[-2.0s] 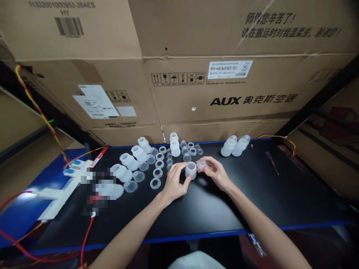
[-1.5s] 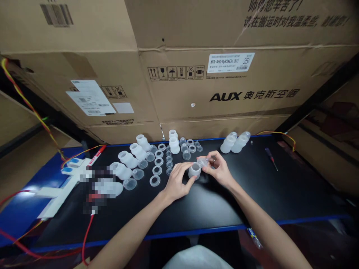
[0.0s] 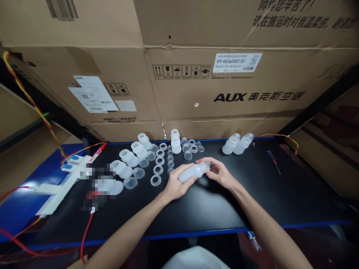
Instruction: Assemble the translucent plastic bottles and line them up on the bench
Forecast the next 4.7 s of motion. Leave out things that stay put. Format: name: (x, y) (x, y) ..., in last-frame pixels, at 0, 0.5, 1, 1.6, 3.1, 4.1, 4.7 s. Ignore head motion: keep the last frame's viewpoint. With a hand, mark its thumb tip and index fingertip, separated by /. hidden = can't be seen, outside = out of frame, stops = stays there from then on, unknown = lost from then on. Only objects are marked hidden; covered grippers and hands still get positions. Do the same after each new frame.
translucent plastic bottle: (190, 173) (191, 179) (190, 173) (190, 172) (195, 173) (212, 157) (202, 164)
clear collar with nipple: (204, 167) (204, 170) (203, 166) (202, 164) (204, 169) (207, 152) (194, 162)
left hand: (195, 178)/(194, 165) (192, 170)/(198, 174) (195, 174)/(193, 165) (193, 174)/(191, 165) (195, 177)/(199, 168) (183, 162)/(188, 156) (188, 165)/(188, 158)
right hand: (205, 173)/(200, 161) (206, 176)/(199, 165) (198, 169)/(201, 163) (208, 166)/(206, 151) (203, 169)/(202, 166) (209, 157)/(214, 144) (198, 167)/(204, 150)

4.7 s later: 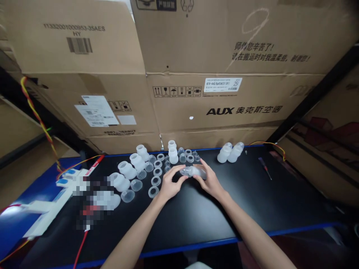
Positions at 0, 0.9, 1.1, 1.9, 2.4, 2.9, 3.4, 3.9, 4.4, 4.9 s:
translucent plastic bottle: (199, 173) (200, 196) (204, 200) (218, 160) stops
translucent plastic bottle: (173, 155) (173, 155) (173, 155) (174, 157) (184, 174) (175, 164) stops
clear collar with nipple: (191, 171) (193, 186) (197, 189) (220, 153) stops
clear dome cap: (185, 171) (190, 183) (194, 186) (221, 151) stops
translucent screw ring: (190, 158) (190, 158) (190, 158) (190, 158) (190, 158) (195, 160) (190, 167) (187, 171) (190, 175) (191, 171)
clear silicone nipple: (197, 158) (197, 158) (197, 158) (197, 158) (197, 158) (197, 165) (187, 174) (186, 174) (189, 175) (190, 170)
left hand: (186, 175)/(185, 168) (193, 189)/(194, 177) (196, 194)/(200, 184) (176, 159)/(174, 153) (184, 176)/(183, 166) (177, 170)/(174, 156) (186, 178)/(188, 171) (185, 179)/(186, 175) (187, 189)/(181, 167) (191, 195)/(182, 163)
right hand: (195, 176)/(200, 159) (203, 185)/(189, 166) (208, 185)/(187, 170) (216, 158)/(222, 153) (204, 165)/(203, 159) (196, 164)/(195, 164) (194, 169)/(193, 172) (188, 177)/(186, 167) (190, 182)/(185, 171) (190, 178)/(189, 166)

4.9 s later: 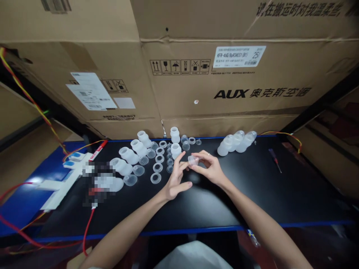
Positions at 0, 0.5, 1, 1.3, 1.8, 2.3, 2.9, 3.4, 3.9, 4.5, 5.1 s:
translucent plastic bottle: (176, 151) (176, 151) (176, 151) (178, 152) (182, 167) (183, 172) (185, 171) (190, 171) (189, 164) (182, 165) (180, 162)
translucent screw ring: (193, 161) (192, 162) (198, 153) (196, 154) (194, 159) (194, 164) (195, 162) (198, 166) (190, 158) (189, 159) (189, 154)
clear silicone nipple: (192, 159) (191, 161) (198, 152) (196, 153) (198, 156) (199, 161) (200, 159) (201, 163) (191, 156) (191, 156) (194, 151)
clear dome cap: (186, 146) (186, 146) (186, 146) (186, 146) (186, 146) (186, 146) (186, 146) (186, 146) (186, 146) (185, 145) (203, 149)
left hand: (192, 184)/(184, 152) (192, 186)/(186, 153) (181, 162)/(175, 151) (181, 158)/(175, 148) (185, 170)/(186, 157) (183, 164)/(191, 167) (186, 166)/(191, 162) (193, 175)/(194, 163) (189, 168)/(188, 158) (185, 166)/(182, 156) (184, 163)/(181, 153)
right hand: (192, 168)/(191, 155) (191, 171)/(189, 157) (196, 158)/(195, 150) (194, 160)/(194, 150) (195, 165)/(192, 154) (195, 170)/(191, 158) (195, 164)/(193, 156) (197, 157)/(200, 161) (191, 165)/(194, 151) (190, 157)/(185, 143) (207, 147)/(209, 142)

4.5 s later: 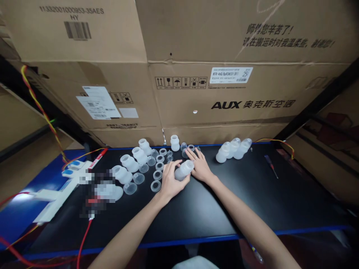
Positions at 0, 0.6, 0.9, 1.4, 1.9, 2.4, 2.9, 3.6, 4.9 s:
translucent plastic bottle: (183, 172) (181, 169) (181, 171) (191, 182) (259, 156) (252, 152) stops
translucent screw ring: (190, 165) (189, 161) (191, 165) (197, 169) (272, 150) (258, 146) stops
clear silicone nipple: (191, 163) (194, 158) (195, 162) (199, 163) (277, 148) (261, 144) hidden hidden hidden
clear dome cap: (185, 152) (203, 156) (195, 161) (200, 162) (276, 149) (260, 145) stops
translucent screw ring: (191, 147) (191, 147) (191, 147) (191, 147) (191, 147) (191, 147) (191, 147) (191, 156) (194, 164)
clear silicone nipple: (198, 149) (198, 149) (198, 149) (198, 149) (198, 149) (198, 149) (198, 149) hidden (187, 167)
left hand: (186, 173)/(183, 162) (185, 170)/(182, 160) (188, 175)/(185, 163) (192, 177)/(195, 182) (194, 179)/(196, 173) (195, 179)/(197, 176) (194, 179)/(196, 178) (192, 177)/(195, 174) (187, 171)/(188, 171)
right hand: (190, 164)/(185, 151) (206, 153)/(208, 149) (196, 164)/(196, 157) (199, 166)/(198, 155) (271, 146)/(280, 142) (256, 145)/(267, 141) (193, 162)/(190, 155) (192, 156)/(192, 157) (196, 166)/(197, 165)

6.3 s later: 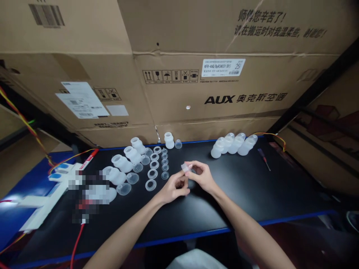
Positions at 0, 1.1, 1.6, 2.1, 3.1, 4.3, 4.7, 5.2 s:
translucent plastic bottle: (169, 140) (169, 140) (169, 140) (169, 142) (190, 165) (188, 165) (191, 167) (204, 158)
translucent screw ring: (186, 168) (174, 137) (170, 136) (168, 137) (199, 156) (197, 155) (202, 159) (211, 151)
clear silicone nipple: (185, 167) (175, 135) (172, 134) (170, 134) (203, 154) (202, 152) (206, 157) (214, 148)
left hand: (191, 191)/(194, 169) (193, 182)/(194, 171) (192, 183)/(195, 174) (191, 183)/(196, 178) (187, 174)/(183, 165) (181, 170)/(181, 160) (186, 178)/(190, 174) (191, 182)/(195, 173)
right hand: (184, 174)/(184, 166) (169, 140)/(169, 132) (169, 138)/(168, 133) (166, 139)/(165, 134) (201, 155)/(198, 150) (201, 158)/(200, 145) (198, 155)/(199, 159) (208, 151)/(212, 142)

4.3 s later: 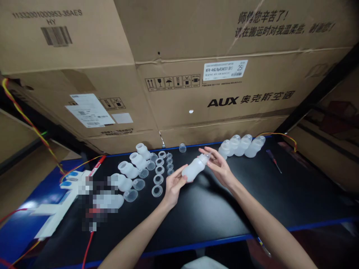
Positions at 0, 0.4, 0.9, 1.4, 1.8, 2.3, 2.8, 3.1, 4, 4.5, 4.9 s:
translucent plastic bottle: (194, 170) (197, 172) (210, 162) (242, 156) (239, 157) (233, 179) (201, 175) (199, 176) (198, 185) (200, 173) (201, 164)
translucent screw ring: (203, 159) (208, 164) (217, 155) (246, 145) (246, 148) (229, 170) (194, 173) (193, 174) (194, 184) (198, 166) (202, 160)
clear silicone nipple: (208, 156) (212, 161) (220, 152) (248, 141) (248, 145) (227, 167) (190, 172) (189, 174) (194, 167) (197, 162) (202, 157)
clear dome cap: (182, 148) (182, 148) (182, 148) (182, 148) (183, 146) (197, 174) (189, 172) (188, 174) (192, 184) (197, 163) (202, 157)
left hand: (187, 175)/(187, 164) (192, 184)/(196, 180) (197, 188)/(202, 178) (195, 180)/(198, 176) (186, 149)/(184, 141) (200, 177)/(199, 170) (196, 177)/(192, 169) (196, 178)/(193, 171) (196, 188)/(201, 188) (193, 177)/(190, 164) (193, 176)/(197, 171)
right hand: (207, 162)/(205, 149) (203, 159)/(205, 163) (214, 155)/(218, 146) (242, 148)/(245, 140) (238, 153)/(244, 147) (226, 173)/(224, 166) (196, 185)/(196, 158) (194, 188)/(193, 162) (195, 192)/(188, 161) (193, 180)/(198, 163) (196, 167)/(202, 155)

